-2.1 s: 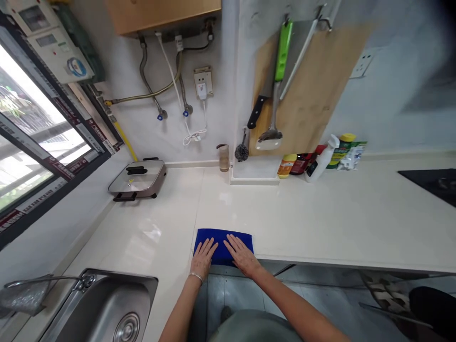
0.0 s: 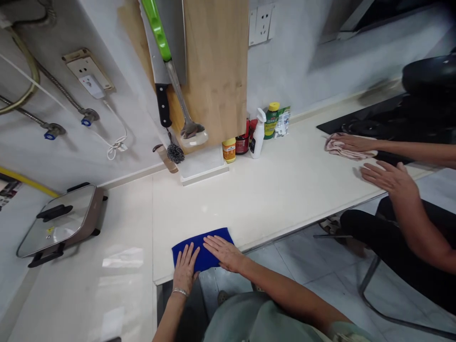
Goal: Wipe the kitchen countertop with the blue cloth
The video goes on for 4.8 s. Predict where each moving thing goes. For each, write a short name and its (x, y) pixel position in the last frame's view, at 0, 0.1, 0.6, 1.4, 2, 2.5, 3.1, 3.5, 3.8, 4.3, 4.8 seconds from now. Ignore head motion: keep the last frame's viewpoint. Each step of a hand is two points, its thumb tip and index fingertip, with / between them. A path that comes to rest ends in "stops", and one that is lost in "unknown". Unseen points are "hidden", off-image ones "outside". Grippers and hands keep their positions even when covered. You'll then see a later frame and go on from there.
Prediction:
blue cloth: (204, 251) (211, 248) (243, 235) (262, 232) (259, 214) (251, 190) (242, 206) (238, 237) (232, 240) (212, 224) (204, 206)
left hand: (192, 268)/(199, 248) (199, 266)/(206, 245) (232, 258)/(239, 233) (203, 271)/(201, 241) (203, 273)/(201, 242) (202, 272)/(201, 242) (203, 274)/(201, 242) (203, 278)/(197, 244) (181, 287)/(177, 253) stops
right hand: (219, 264)/(203, 245) (226, 263)/(211, 242) (261, 249)/(243, 228) (249, 233)/(249, 218) (242, 203)/(244, 191) (236, 182)/(239, 173) (226, 198)/(229, 188) (219, 230)/(219, 216) (217, 240)/(218, 224) (198, 217)/(201, 205) (191, 199)/(195, 189)

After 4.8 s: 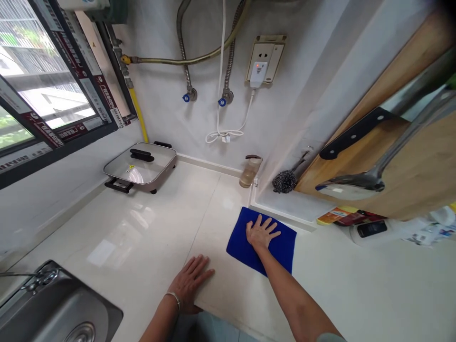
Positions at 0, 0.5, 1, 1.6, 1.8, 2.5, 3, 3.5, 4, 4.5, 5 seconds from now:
blue cloth: (262, 242) (285, 267) outside (275, 303) (255, 301) outside outside (250, 305) (312, 333) outside (347, 293)
right hand: (252, 223)/(261, 216) (270, 246)/(279, 235) (358, 313)/(369, 302) (260, 277)/(271, 265) (237, 282)/(246, 265) outside/(333, 327) (304, 341)/(309, 313) (227, 300)/(235, 275) (292, 331)/(291, 302) outside/(376, 321) (332, 265)/(343, 259)

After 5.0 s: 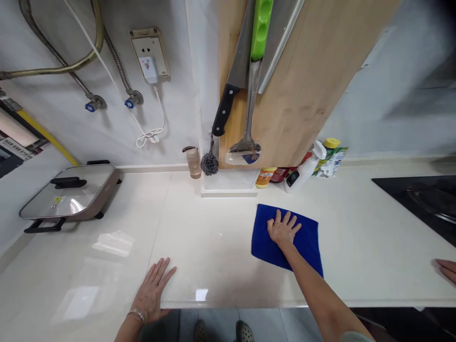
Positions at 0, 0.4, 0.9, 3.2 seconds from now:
blue cloth: (286, 238) (237, 235) (211, 271) (269, 241)
left hand: (165, 305)/(175, 269) (166, 311)/(175, 270) (167, 310)/(173, 271) (247, 268)/(254, 252)
right hand: (273, 221)/(280, 212) (223, 221)/(228, 208) (195, 267)/(192, 246) (302, 266)/(299, 252)

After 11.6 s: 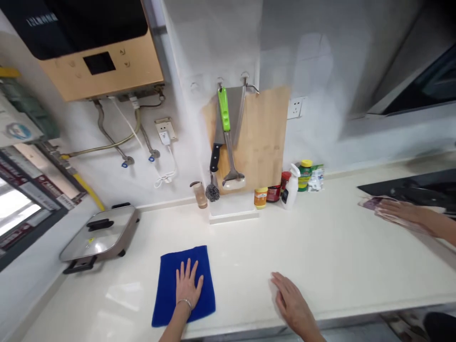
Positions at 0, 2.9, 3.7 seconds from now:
blue cloth: (184, 285) (189, 240) (164, 313)
left hand: (199, 276)/(196, 261) (204, 237)/(203, 227) (179, 306)/(177, 287)

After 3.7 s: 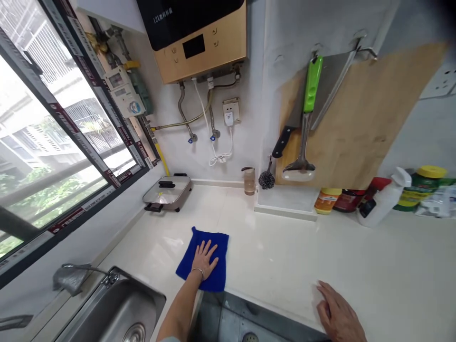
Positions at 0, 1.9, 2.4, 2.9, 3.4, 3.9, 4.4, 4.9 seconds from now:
blue cloth: (204, 258) (198, 206) (202, 199) (223, 216) (259, 256) (291, 279) (272, 274) (266, 244)
left hand: (216, 259)/(217, 246) (207, 197)/(202, 193) (212, 191)/(206, 188) (238, 215)/(234, 206) (281, 262)/(279, 243) (314, 301)/(318, 277) (277, 281)/(284, 263) (274, 249)/(277, 233)

